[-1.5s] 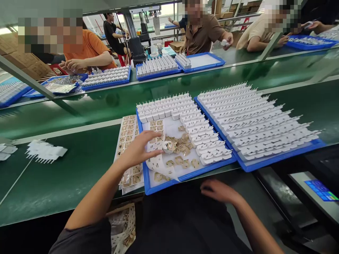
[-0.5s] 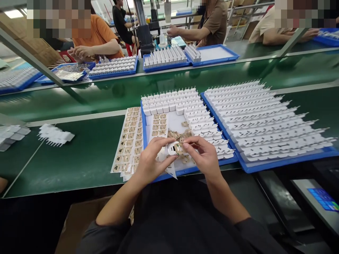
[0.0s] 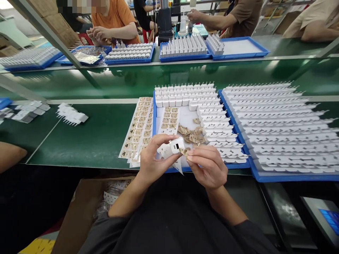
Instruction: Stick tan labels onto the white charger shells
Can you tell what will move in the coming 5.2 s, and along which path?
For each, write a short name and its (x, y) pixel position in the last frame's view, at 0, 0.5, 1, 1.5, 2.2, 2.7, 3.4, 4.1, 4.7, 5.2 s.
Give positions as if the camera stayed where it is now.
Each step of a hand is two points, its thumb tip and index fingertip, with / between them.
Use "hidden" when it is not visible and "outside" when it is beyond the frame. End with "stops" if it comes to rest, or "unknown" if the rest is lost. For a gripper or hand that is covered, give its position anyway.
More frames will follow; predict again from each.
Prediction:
white charger shell: (176, 146) (175, 146) (179, 153) (170, 148) (175, 152) (174, 149) (164, 126) (116, 79) (132, 79) (130, 78)
tan label: (185, 152) (184, 156) (184, 160) (197, 167) (181, 155) (178, 153) (172, 137) hidden (127, 69) (123, 70)
left hand: (180, 152)/(174, 137) (178, 152)/(176, 141) (180, 163)/(177, 144) (173, 155)/(168, 140) (176, 161)/(172, 144) (175, 157)/(170, 142) (167, 135)/(162, 119) (126, 93)/(104, 66) (142, 93)/(120, 63) (140, 92)/(118, 61)
right hand: (188, 159)/(187, 158) (196, 147)/(196, 138) (187, 161)/(185, 160) (196, 167)/(194, 165) (186, 156)/(179, 144) (184, 153)/(182, 149) (175, 135)/(169, 133) unknown

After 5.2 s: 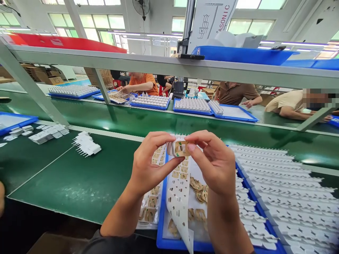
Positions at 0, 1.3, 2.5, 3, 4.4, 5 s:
left hand: (180, 157)/(176, 139) (180, 157)/(175, 134) (179, 155)/(173, 133) (179, 157)/(175, 134) (178, 155)/(175, 134) (178, 153)/(179, 139)
right hand: (190, 145)/(186, 140) (190, 145)/(186, 140) (191, 144)/(189, 140) (186, 147)/(185, 143) (181, 147)/(182, 143) (180, 147)/(182, 142)

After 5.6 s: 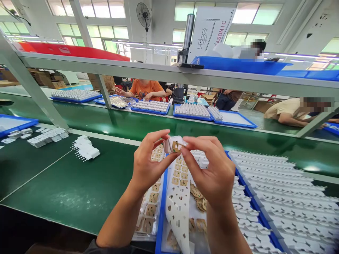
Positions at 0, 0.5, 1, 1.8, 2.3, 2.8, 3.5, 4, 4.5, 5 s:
white charger shell: (174, 145) (176, 150) stops
tan label: (176, 146) (181, 150) stops
left hand: (178, 154)/(170, 133) (180, 158)/(171, 135) (180, 158)/(173, 136) (177, 158)/(173, 137) (176, 156)/(174, 138) (182, 161)/(174, 136) stops
right hand: (185, 151)/(182, 143) (187, 149)/(187, 145) (184, 150)/(186, 146) (179, 151)/(183, 145) (178, 152)/(182, 144) (186, 151)/(186, 151) (185, 149)/(188, 147) stops

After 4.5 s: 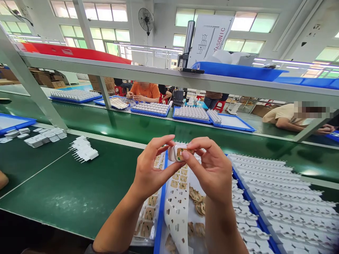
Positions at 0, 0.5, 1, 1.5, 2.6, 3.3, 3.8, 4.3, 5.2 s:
tan label: (182, 155) (182, 154) (184, 154) (184, 154) (183, 159) (200, 152) (183, 157) stops
left hand: (183, 162)/(174, 138) (183, 162)/(175, 138) (180, 161)/(175, 138) (178, 163)/(174, 140) (183, 167)/(173, 142) (183, 167)/(172, 146) (183, 165)/(171, 143) (182, 166)/(170, 141) (181, 165)/(169, 140)
right hand: (185, 152)/(188, 149) (184, 153)/(188, 150) (181, 156)/(187, 150) (181, 165)/(186, 149) (193, 155)/(191, 153) (209, 147)/(206, 145) (186, 156)/(189, 151) (184, 157)/(187, 151) (181, 160)/(186, 151)

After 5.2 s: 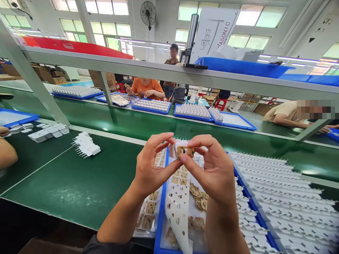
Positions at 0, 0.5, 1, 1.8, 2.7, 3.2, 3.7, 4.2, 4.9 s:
white charger shell: (180, 150) (180, 151) (181, 151) (182, 147) (180, 144) (183, 149) (183, 149) (187, 145) (180, 148)
tan label: (184, 152) (186, 153) (187, 152) (184, 149) (182, 144) (184, 151) (184, 151) (187, 148) (179, 152)
left hand: (183, 161)/(173, 135) (183, 161)/(175, 138) (182, 160)/(178, 140) (182, 157)/(173, 140) (183, 152)/(170, 136) (185, 152)/(180, 141) (185, 152)/(181, 145) (186, 154)/(183, 144) (182, 155)/(175, 143)
right hand: (183, 156)/(189, 147) (185, 153)/(189, 147) (185, 152)/(189, 147) (181, 154)/(182, 141) (181, 148)/(177, 131) (187, 142)/(181, 140) (190, 145)/(181, 140) (191, 143)/(187, 139) (187, 155)/(182, 152)

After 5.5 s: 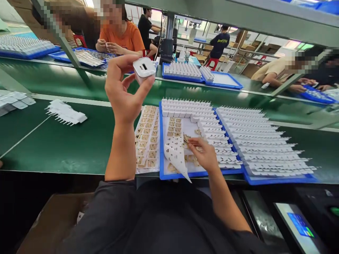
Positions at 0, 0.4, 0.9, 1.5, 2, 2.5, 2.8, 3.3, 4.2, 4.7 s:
white charger shell: (145, 69) (125, 80) (103, 132) (86, 117) (88, 119) stops
partly used label sheet: (175, 147) (175, 147) (176, 147) (176, 145) (188, 147) (199, 156) (184, 165) (189, 160) (183, 150) (179, 159)
tan label: hidden hidden hidden hidden hidden hidden hidden (196, 159) (191, 159) (188, 159)
left hand: (156, 80)/(136, 59) (134, 92)/(114, 69) (106, 130)/(103, 123) (100, 111)/(91, 112) (167, 136)/(170, 142) (177, 152)/(181, 154) (174, 145)/(178, 148) (187, 170)/(182, 158) (173, 142)/(169, 149) (192, 120)/(192, 111)
right hand: (191, 143)/(189, 140) (194, 145)/(189, 140) (186, 152)/(182, 150) (186, 152)/(179, 151) (193, 146)/(195, 139) (201, 155)/(201, 149) (199, 171)/(196, 176) (195, 163)/(193, 157) (192, 159)/(192, 159) (195, 160)/(193, 161)

